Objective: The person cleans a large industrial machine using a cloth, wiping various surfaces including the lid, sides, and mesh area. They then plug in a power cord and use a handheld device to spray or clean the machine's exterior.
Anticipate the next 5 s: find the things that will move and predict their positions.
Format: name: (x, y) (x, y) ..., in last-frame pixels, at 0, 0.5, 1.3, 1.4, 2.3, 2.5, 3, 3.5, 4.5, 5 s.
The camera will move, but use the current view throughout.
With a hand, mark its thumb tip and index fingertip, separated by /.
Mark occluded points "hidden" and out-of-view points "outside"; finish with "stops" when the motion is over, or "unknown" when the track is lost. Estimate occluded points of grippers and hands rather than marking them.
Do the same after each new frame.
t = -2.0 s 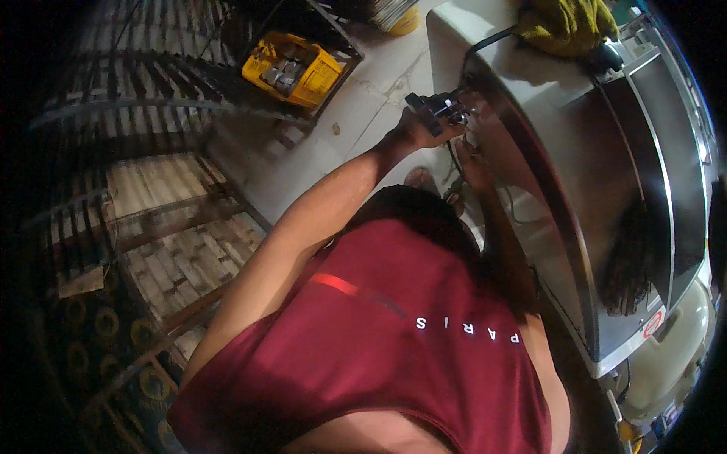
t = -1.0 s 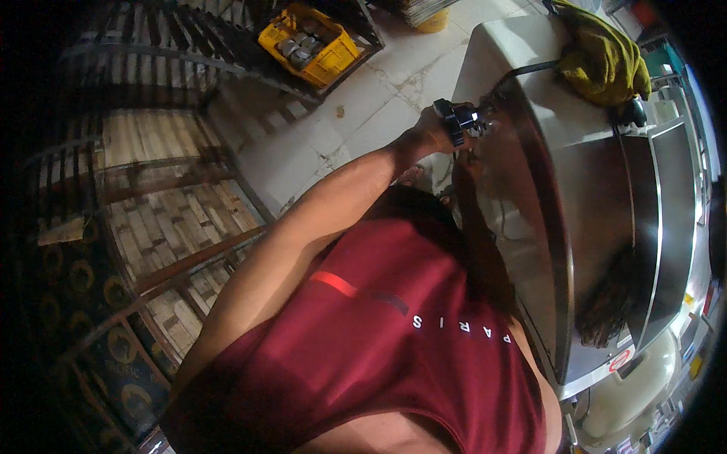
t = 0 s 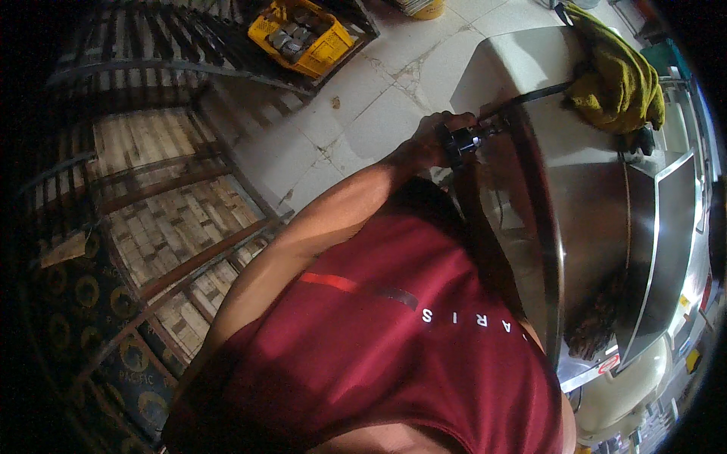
metal wrench: hidden hidden (489, 168) (487, 167) (491, 173) (491, 178) (490, 183) (487, 182) (489, 184) (486, 175)
black star knob: (452, 144) (453, 140) (456, 133) (452, 132) (448, 133) (449, 134) (445, 132) (441, 132) stops
left hand: (469, 155)/(471, 126) (479, 152)/(468, 128) (469, 164)/(464, 127) (466, 159)/(463, 126) (455, 123)/(467, 129) (469, 127)/(474, 121) (471, 117)/(476, 124) (473, 142)/(476, 127) (468, 136)/(470, 136) (470, 146)/(472, 124)
right hand: (453, 155)/(458, 158) (456, 156)/(462, 155) (486, 193)/(493, 191) (486, 193)/(492, 192) (491, 203)/(492, 209) (491, 206)/(492, 213) (489, 215)/(489, 215) (485, 211)/(486, 216) (485, 211)/(487, 215) (486, 204)/(486, 205)

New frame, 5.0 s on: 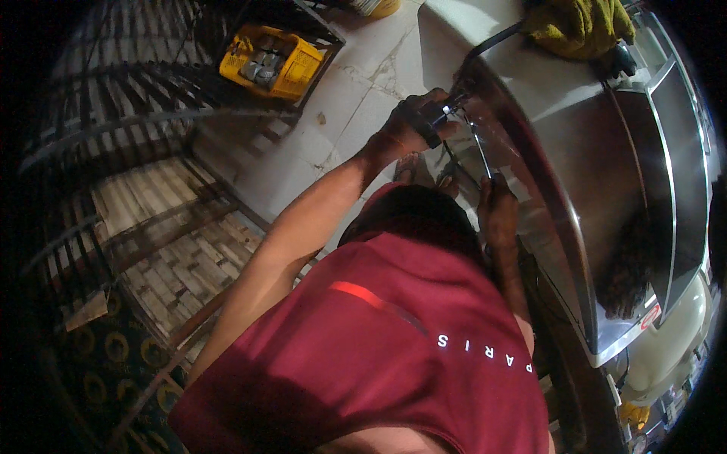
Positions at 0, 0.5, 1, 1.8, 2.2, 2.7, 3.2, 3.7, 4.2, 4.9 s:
metal wrench: (479, 150) (481, 150) (480, 151) (481, 154) (479, 154) (478, 149) (473, 145) (460, 139) (468, 144) (476, 145)
black star knob: (421, 121) (423, 124) (421, 125) (418, 125) (421, 124) (423, 125) (424, 125) (418, 136) (422, 138) (426, 133)
left hand: (455, 124)/(451, 101) (446, 117)/(455, 112) (460, 118)/(451, 113) (453, 109)/(451, 111) (451, 116)/(446, 118) (452, 128)/(442, 116) (448, 125)/(442, 119) (444, 125)/(447, 133) (443, 132)/(447, 119) (445, 131)/(453, 113)
right hand: (486, 179)/(487, 181) (486, 181)/(487, 182) (488, 184)/(487, 186) (488, 189)/(488, 187) (487, 185)/(487, 186) (488, 179)/(487, 180) (477, 171)/(480, 171) (461, 150)/(463, 159) (470, 163)/(468, 172) (476, 183)/(482, 177)

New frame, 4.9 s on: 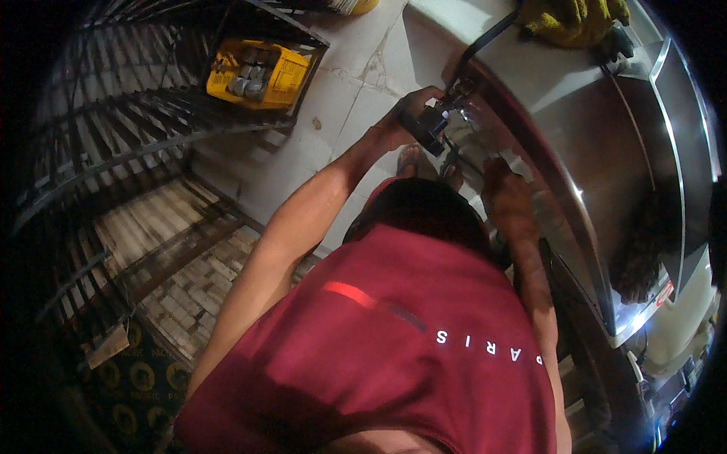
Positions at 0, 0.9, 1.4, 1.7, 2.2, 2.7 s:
metal wrench: (476, 137) (474, 142) (483, 136) (482, 130) (469, 124) (473, 134)
right hand: (480, 177)/(485, 170) (474, 169)/(480, 164) (483, 173)/(500, 148) (501, 173)/(502, 153) (479, 164)/(488, 153) (478, 165)/(484, 155)

